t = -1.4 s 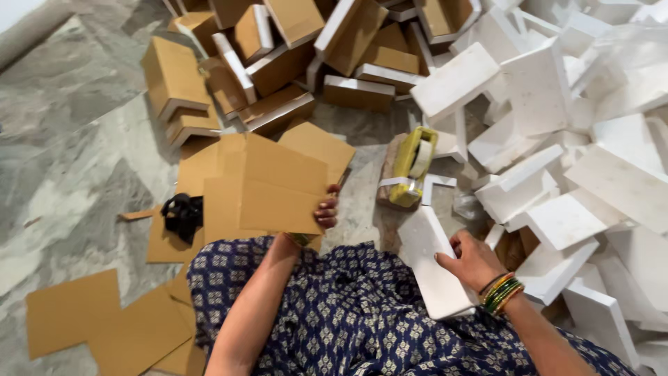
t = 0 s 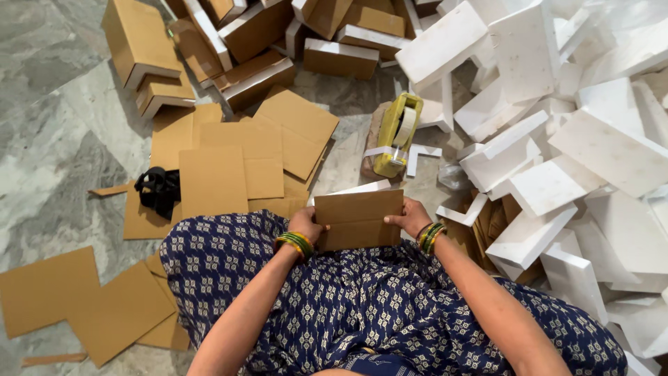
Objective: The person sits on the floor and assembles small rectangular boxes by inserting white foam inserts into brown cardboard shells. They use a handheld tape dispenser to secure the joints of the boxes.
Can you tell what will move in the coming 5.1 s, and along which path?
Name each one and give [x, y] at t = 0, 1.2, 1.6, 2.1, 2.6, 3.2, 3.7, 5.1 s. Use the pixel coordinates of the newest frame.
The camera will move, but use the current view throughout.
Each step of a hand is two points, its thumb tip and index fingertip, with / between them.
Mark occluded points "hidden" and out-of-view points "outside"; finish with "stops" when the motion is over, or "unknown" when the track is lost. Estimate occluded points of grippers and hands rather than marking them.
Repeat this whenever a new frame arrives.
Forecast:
white foam corner piece: [360, 189] [375, 196] [423, 196] [417, 199] [415, 210] [411, 210] [415, 206] [305, 123]
creased brown cardboard sheet: [358, 219] [372, 216] [413, 225] [408, 224] [406, 231] [404, 232] [404, 227] [308, 154]
brown cardboard sheet: [250, 154] [250, 154] [248, 153] [250, 164] [240, 166] [253, 152] [285, 91] [224, 74]
left hand: [330, 225]/[326, 215] [334, 207]/[337, 197] [283, 138]/[262, 119] [261, 126]/[264, 122] [277, 137]/[263, 116] [280, 144]/[272, 129] [241, 89]/[237, 86] [202, 89]/[200, 87]
right hand: [385, 215]/[386, 200] [399, 201]/[396, 190] [445, 219]/[452, 201] [440, 218]/[445, 198] [438, 228]/[444, 210] [434, 225]/[439, 206] [442, 219]/[441, 201] [329, 146]/[332, 128]

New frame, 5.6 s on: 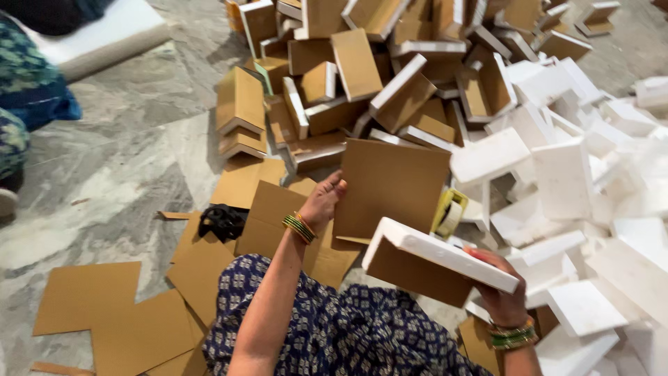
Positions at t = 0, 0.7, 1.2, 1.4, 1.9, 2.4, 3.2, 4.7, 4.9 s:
white foam corner piece: [440, 254] [425, 262] [428, 261] [429, 262] [424, 264] [403, 270] [398, 272] [384, 262] [385, 263]
creased brown cardboard sheet: [420, 274] [400, 278] [408, 281] [408, 282] [406, 285] [391, 294] [387, 290] [370, 279] [371, 279]
brown cardboard sheet: [391, 191] [420, 215] [425, 218] [428, 218] [419, 249] hidden hidden hidden hidden
left hand: [346, 185]/[354, 173] [376, 229]/[385, 214] [380, 252]/[391, 208] [377, 251]/[391, 211] [379, 258]/[389, 236] [372, 270]/[376, 251] [375, 242]/[363, 229] [399, 278]/[408, 267] [399, 284]/[408, 268]
right hand: [469, 273]/[475, 253] [448, 272]/[450, 259] [446, 276]/[452, 260] [446, 276]/[452, 261] [444, 280]/[469, 258] [418, 293]/[425, 286] [405, 291]/[418, 278] [413, 298]/[416, 294] [403, 298]/[407, 296]

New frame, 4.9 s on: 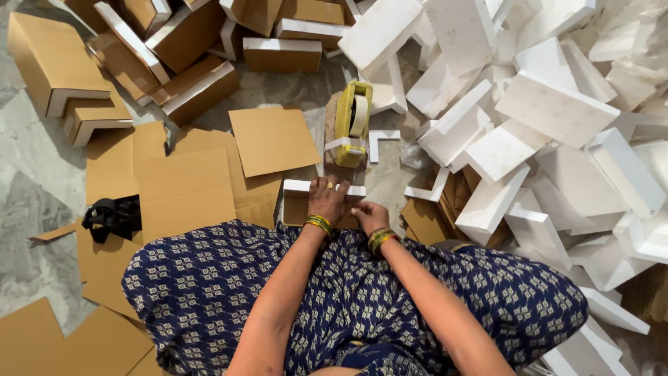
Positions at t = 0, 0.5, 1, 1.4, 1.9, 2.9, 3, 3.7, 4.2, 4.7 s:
white foam corner piece: [324, 188] [324, 189] [323, 188] [330, 195] [361, 189] [375, 193] [374, 195] [367, 195] [368, 198] [353, 190]
creased brown cardboard sheet: [315, 209] [311, 210] [311, 207] [320, 216] [356, 210] [375, 213] [375, 216] [361, 216] [360, 218] [345, 211]
left hand: [343, 202]/[347, 184] [347, 203]/[343, 184] [347, 204]/[343, 182] [352, 203]/[348, 190] [329, 191]/[333, 175] [334, 195]/[341, 178] [338, 200]/[341, 177] [334, 195]/[340, 178] [338, 203]/[341, 186] [329, 201]/[330, 177]
right hand: [353, 211]/[356, 207] [368, 205]/[368, 199] [352, 185]/[353, 190] [375, 209]/[366, 189] [396, 204]/[390, 193] [341, 208]/[346, 205] [342, 204]/[342, 203] [352, 178]/[357, 179] [344, 183]/[353, 188] [346, 196]/[354, 185]

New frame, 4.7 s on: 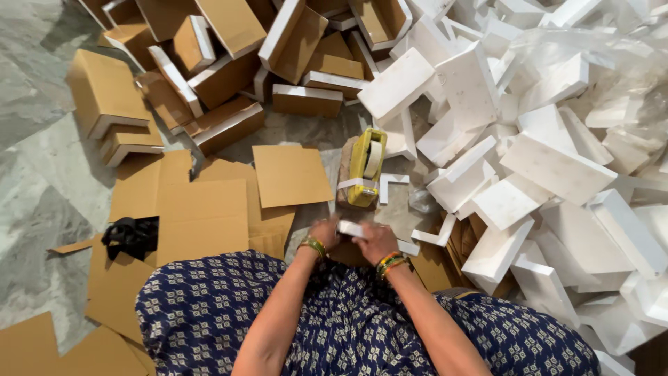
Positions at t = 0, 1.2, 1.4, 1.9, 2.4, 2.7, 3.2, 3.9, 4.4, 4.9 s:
white foam corner piece: [360, 232] [333, 223] [333, 222] [334, 224] [333, 230] [345, 231] [372, 234] [376, 233] [375, 236] [363, 234]
creased brown cardboard sheet: [351, 252] [325, 246] [325, 245] [325, 247] [323, 249] [336, 251] [364, 255] [371, 252] [372, 255] [359, 256]
left hand: [336, 240]/[339, 217] [347, 227]/[357, 219] [350, 231]/[356, 219] [354, 237]/[352, 219] [355, 239]/[353, 222] [360, 239]/[363, 226] [339, 232]/[346, 215] [340, 233]/[348, 215] [337, 235]/[346, 218] [335, 240]/[341, 222]
right hand: [353, 237]/[361, 227] [364, 253]/[365, 245] [357, 252]/[364, 245] [373, 238]/[376, 230] [360, 228]/[364, 232] [385, 238]/[376, 225] [399, 255]/[398, 238] [348, 249]/[349, 243] [342, 251]/[351, 253] [351, 220]/[356, 221]

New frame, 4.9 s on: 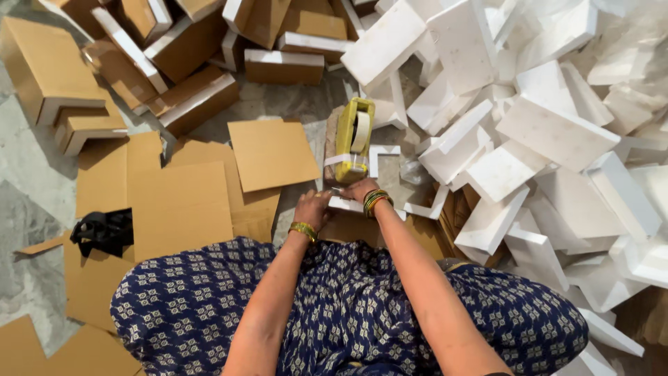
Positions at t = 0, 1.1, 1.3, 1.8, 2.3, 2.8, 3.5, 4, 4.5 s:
white foam corner piece: [355, 206] [357, 253] [357, 219] [344, 170] [347, 169] [344, 199] hidden hidden hidden
creased brown cardboard sheet: [353, 228] hidden hidden [347, 202] [351, 201] [351, 229] hidden hidden hidden
brown cardboard sheet: hidden [373, 237] [363, 199] hidden hidden hidden hidden hidden hidden
white foam corner piece: [458, 142] [458, 142] [458, 142] [458, 142] [458, 142] [458, 142] [444, 138] [354, 207] [337, 222]
brown cardboard sheet: [272, 155] [272, 155] [272, 155] [272, 155] [272, 155] [272, 155] [272, 155] [271, 151] [316, 161]
left hand: [326, 214]/[331, 196] [343, 224]/[362, 220] [325, 205]/[332, 195] [316, 198]/[314, 182] [320, 199]/[315, 184] [301, 224]/[295, 192] [287, 196]/[274, 177] [279, 167]/[279, 155] [285, 171]/[288, 168]
right hand: [341, 192]/[347, 192] [354, 203]/[352, 201] [383, 170]/[376, 173] [385, 181]/[384, 158] [380, 181]/[381, 164] [382, 218]/[380, 192] [446, 122]/[429, 110] [369, 197]/[372, 189] [340, 177]/[361, 146]

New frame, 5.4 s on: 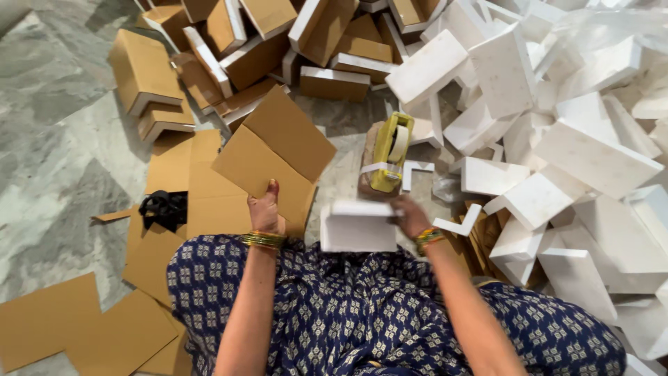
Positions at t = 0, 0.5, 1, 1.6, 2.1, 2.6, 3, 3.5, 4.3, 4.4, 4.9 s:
white foam corner piece: [359, 226] [342, 176] [338, 183] [340, 184] [342, 192] [349, 198] [375, 217] [374, 220] [373, 216] [372, 219] [367, 199]
brown cardboard sheet: [273, 157] [322, 131] [335, 132] [345, 131] [349, 141] [344, 156] [342, 218] hidden hidden hidden hidden
brown cardboard sheet: [50, 319] [50, 319] [50, 319] [50, 319] [50, 319] [50, 319] [50, 319] [50, 319] outside [19, 249] [359, 229]
left hand: [274, 178]/[270, 172] [316, 194]/[323, 201] [346, 206]/[336, 198] [340, 207]/[330, 195] [341, 205]/[335, 200] [349, 211]/[342, 208] [362, 227]/[357, 224] [187, 175]/[172, 164] outside outside [336, 213]/[334, 200]
right hand: [388, 218]/[387, 203] [371, 202]/[378, 182] [371, 205]/[380, 184] [372, 203]/[383, 182] [382, 205]/[408, 160] [372, 209]/[384, 182] [397, 214]/[395, 195] [396, 218]/[393, 198] [395, 214]/[393, 192] [395, 214]/[395, 195] [383, 214]/[388, 198]

